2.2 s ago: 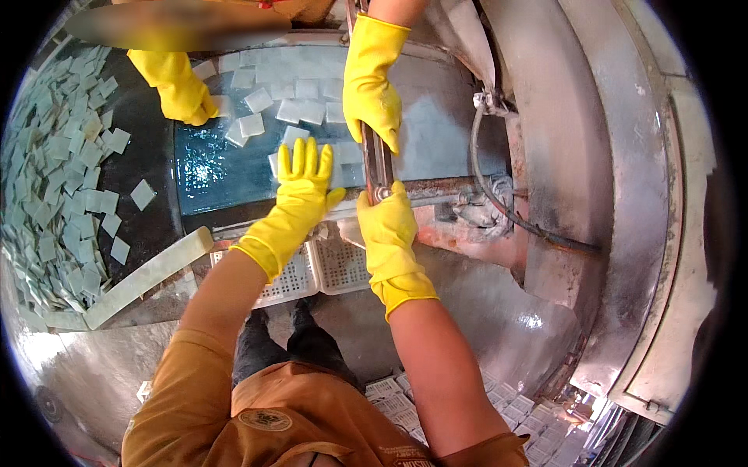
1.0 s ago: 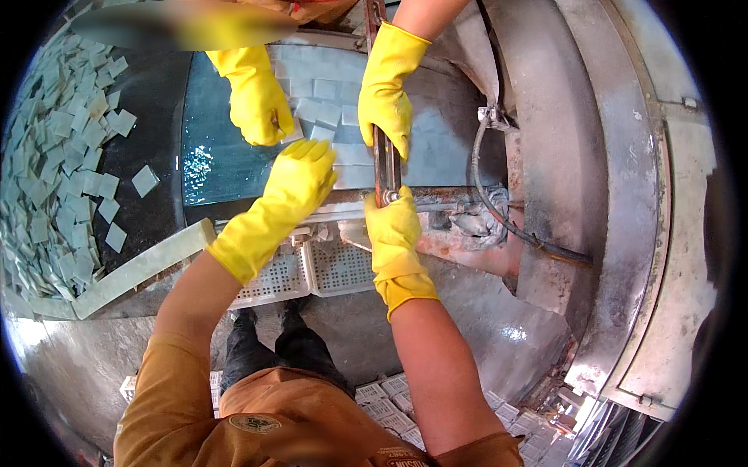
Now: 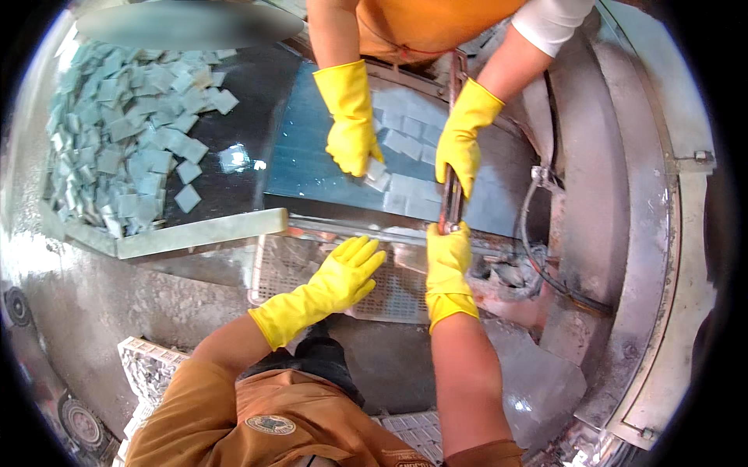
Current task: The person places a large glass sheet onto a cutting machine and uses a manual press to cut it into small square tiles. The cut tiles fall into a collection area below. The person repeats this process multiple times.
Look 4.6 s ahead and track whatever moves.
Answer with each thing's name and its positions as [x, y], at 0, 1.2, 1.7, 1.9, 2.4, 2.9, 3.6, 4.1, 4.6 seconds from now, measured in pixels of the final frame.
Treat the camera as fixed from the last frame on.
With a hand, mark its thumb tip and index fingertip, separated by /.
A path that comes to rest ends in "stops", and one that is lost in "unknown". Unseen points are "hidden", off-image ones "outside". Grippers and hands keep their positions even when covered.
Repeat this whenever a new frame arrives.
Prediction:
pale square glass tile: [234, 159] [288, 153] [297, 162] [332, 191] [332, 193] [335, 194] hidden hidden hidden
pale square glass tile: hidden [269, 140] [282, 143] [323, 167] [324, 169] [341, 170] hidden hidden hidden
pale square glass tile: hidden hidden hidden [330, 146] [335, 129] [379, 144] stops
left hand: [369, 283]/[382, 252] [248, 153]/[258, 136] [284, 152]/[277, 116] [316, 173]/[328, 145] [326, 178]/[334, 141] [401, 200]/[395, 162] [370, 196]/[362, 156] [386, 207]/[389, 170] [393, 203]/[399, 166]

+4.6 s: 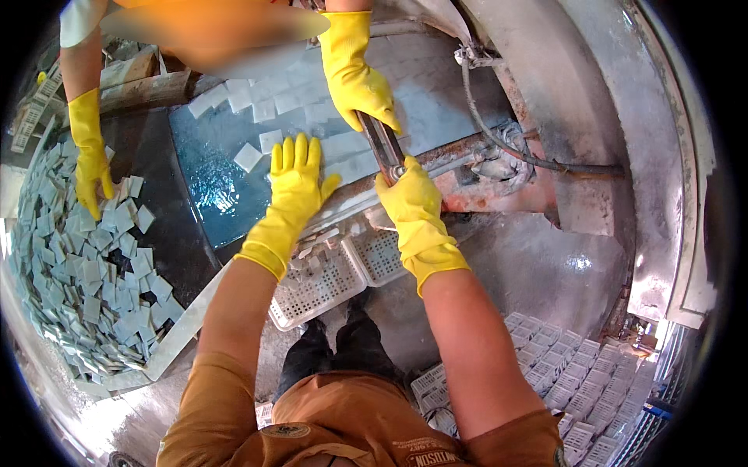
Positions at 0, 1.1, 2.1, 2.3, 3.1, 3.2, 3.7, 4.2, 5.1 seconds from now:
pale square glass tile: hidden hidden [250, 177] [250, 177] [243, 198] [245, 195] [257, 183] [257, 183] hidden
pale square glass tile: hidden hidden hidden hidden hidden hidden [213, 213] [225, 184] [246, 177]
left hand: [333, 175]/[315, 138] [204, 194]/[186, 164] [208, 190]/[192, 163] [181, 185]/[153, 170] [302, 184]/[298, 152] [296, 177]/[294, 147] [219, 209]/[210, 183] [231, 190]/[221, 164] [284, 198]/[278, 171]

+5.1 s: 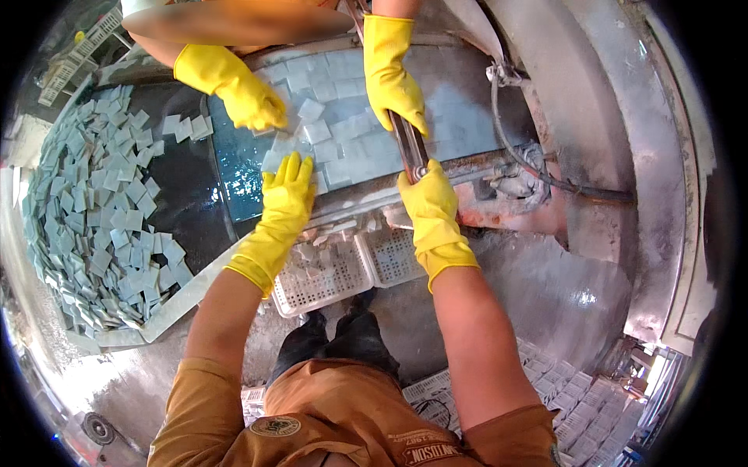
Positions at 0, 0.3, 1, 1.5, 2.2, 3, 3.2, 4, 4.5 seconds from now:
pale square glass tile: hidden hidden [270, 192] [288, 192] [274, 198] hidden hidden hidden hidden
left hand: [308, 186]/[306, 159] [246, 188]/[246, 164] [280, 205]/[265, 172] [289, 210]/[285, 176] [262, 201]/[267, 180] [350, 170]/[346, 144] [349, 141]/[350, 125] [284, 134]/[284, 115] [324, 135]/[317, 126]

